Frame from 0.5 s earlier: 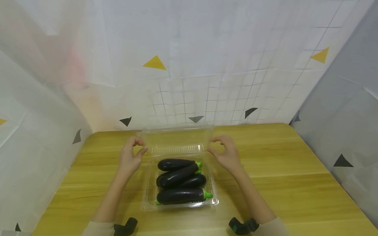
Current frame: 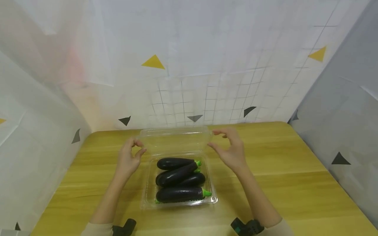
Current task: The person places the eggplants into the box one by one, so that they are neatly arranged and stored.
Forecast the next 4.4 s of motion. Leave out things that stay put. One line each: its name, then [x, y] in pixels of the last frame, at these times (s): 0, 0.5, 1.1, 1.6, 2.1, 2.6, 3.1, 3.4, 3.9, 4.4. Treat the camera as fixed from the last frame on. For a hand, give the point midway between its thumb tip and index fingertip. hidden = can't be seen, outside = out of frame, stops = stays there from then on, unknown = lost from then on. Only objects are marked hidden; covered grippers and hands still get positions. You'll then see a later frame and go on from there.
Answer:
clear plastic hinged box lid: [176, 137] [176, 139] [175, 145] [176, 154] [177, 164] [178, 175] [179, 179] stops
left hand: [148, 148] [149, 149] [143, 154] [141, 169] [145, 189] [149, 207] [151, 212] [149, 211] [149, 208] [147, 204]
right hand: [215, 139] [216, 142] [217, 149] [218, 160] [220, 174] [222, 190] [222, 197] stops

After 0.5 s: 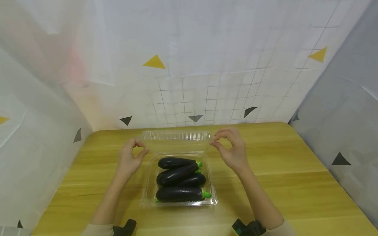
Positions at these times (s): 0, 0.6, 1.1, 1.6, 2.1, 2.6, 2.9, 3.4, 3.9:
clear plastic hinged box lid: [177, 139] [176, 144] [176, 154] [178, 164] [179, 174] [180, 178] stops
left hand: [150, 149] [144, 153] [142, 168] [146, 188] [150, 206] [152, 211] [150, 209] [150, 207] [147, 203]
right hand: [217, 142] [217, 148] [218, 160] [220, 174] [222, 189] [222, 197] stops

